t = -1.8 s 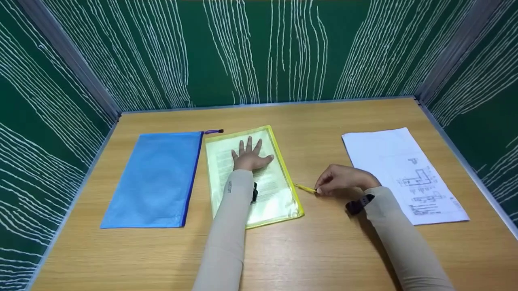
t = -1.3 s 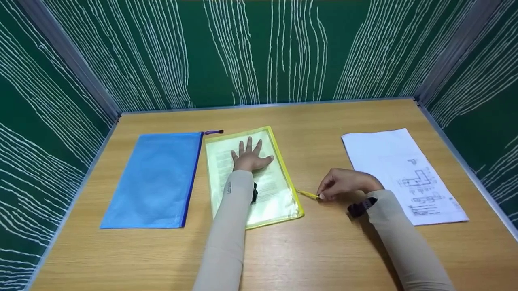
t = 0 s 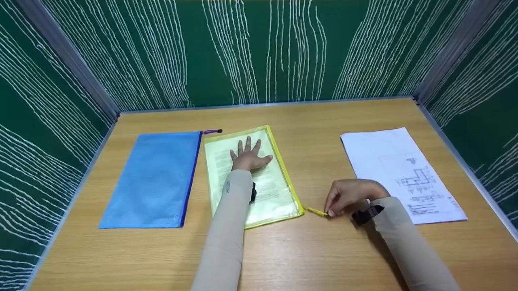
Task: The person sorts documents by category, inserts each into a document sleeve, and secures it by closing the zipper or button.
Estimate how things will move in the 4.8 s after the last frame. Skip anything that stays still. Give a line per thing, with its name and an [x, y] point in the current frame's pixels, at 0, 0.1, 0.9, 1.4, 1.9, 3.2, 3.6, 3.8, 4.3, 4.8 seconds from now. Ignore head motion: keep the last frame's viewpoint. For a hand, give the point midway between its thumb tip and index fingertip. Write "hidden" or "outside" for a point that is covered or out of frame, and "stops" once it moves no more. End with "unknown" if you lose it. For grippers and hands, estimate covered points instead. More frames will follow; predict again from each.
right hand: [338, 213] [338, 215] [341, 216] [338, 218] [337, 219] [308, 161] [301, 159] [297, 162] [294, 167] [298, 165]

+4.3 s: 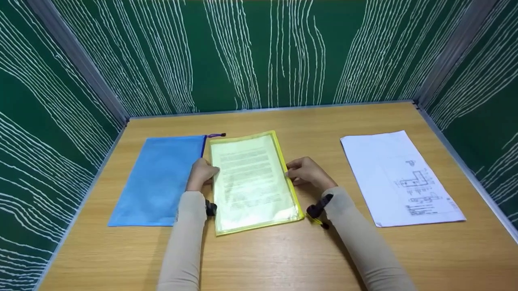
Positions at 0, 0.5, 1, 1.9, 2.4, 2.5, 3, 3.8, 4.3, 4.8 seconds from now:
yellow zip document sleeve: [252, 181] [257, 181] [271, 179] [299, 176] [308, 173] stops
left hand: [221, 167] [233, 163] [247, 158] [272, 155] [281, 155] [282, 156] [278, 162] [279, 157] [257, 153] [218, 149]
right hand: [295, 168] [299, 166] [313, 165] [343, 164] [353, 163] [354, 163] [355, 162] [355, 161] [367, 151] [397, 143]

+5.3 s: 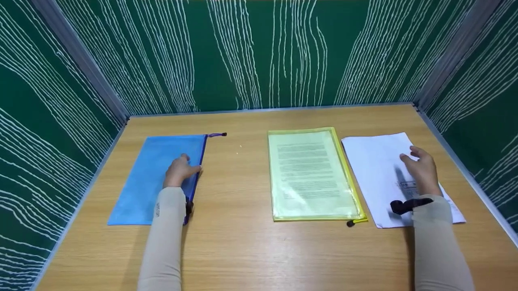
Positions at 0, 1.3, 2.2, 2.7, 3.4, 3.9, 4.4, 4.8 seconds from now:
blue zip document sleeve: [162, 179] [162, 179] [162, 179] [164, 179] [177, 179] [189, 179] [201, 178] [210, 178]
white papers with technical drawing: [397, 178] [389, 179] [393, 177] [395, 172] [388, 170] [379, 169] [368, 170] [356, 171]
left hand: [206, 161] [207, 165] [209, 162] [210, 161] [224, 161] [235, 161] [246, 160] [252, 160]
right hand: [417, 148] [426, 168] [442, 159] [444, 153] [434, 153] [423, 152] [411, 154] [398, 155]

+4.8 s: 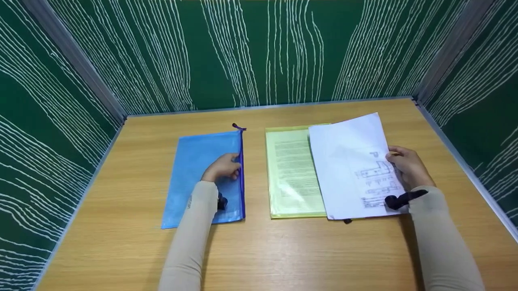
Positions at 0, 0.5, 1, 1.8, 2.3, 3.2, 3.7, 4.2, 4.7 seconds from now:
blue zip document sleeve: [206, 177] [214, 177] [218, 177] stops
white papers with technical drawing: [355, 167] [344, 170] [332, 169] [315, 168] [306, 169] [304, 172] [300, 168] [292, 163] [291, 167]
left hand: [250, 158] [257, 157] [261, 157] [261, 156] [259, 158] stops
right hand: [397, 150] [384, 152] [370, 150] [352, 149] [344, 148] [341, 150] [339, 148] [333, 147] [332, 147]

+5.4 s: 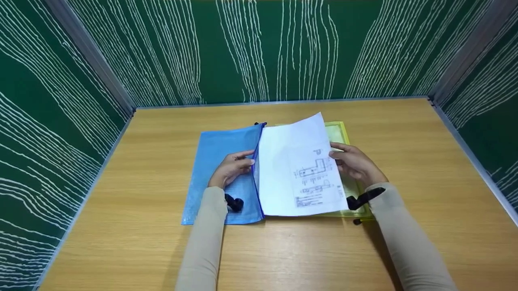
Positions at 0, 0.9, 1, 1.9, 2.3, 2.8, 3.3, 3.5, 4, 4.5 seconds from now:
white papers with technical drawing: [298, 167] [294, 165] [293, 165] [289, 168] [288, 169] [286, 170] [285, 170] [285, 170] [283, 171] [281, 171]
left hand: [265, 155] [268, 156] [269, 156] [272, 156] [272, 156] stops
right hand: [339, 146] [333, 143] [332, 144] [323, 151] [319, 153] [314, 156] [315, 158] [314, 158] [309, 159] [304, 160]

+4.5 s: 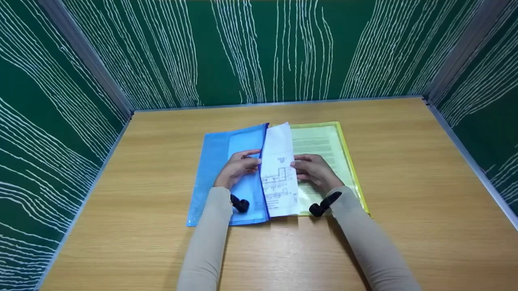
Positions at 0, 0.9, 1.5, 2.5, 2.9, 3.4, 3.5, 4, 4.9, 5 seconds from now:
white papers with technical drawing: [278, 171] [275, 171] [272, 171] [269, 172] [268, 172] [267, 173] [267, 173] [266, 174] hidden hidden
right hand: [301, 160] [292, 161] [287, 161] [281, 160] [279, 161] [277, 162] [277, 162] [274, 163] [282, 160] [284, 158]

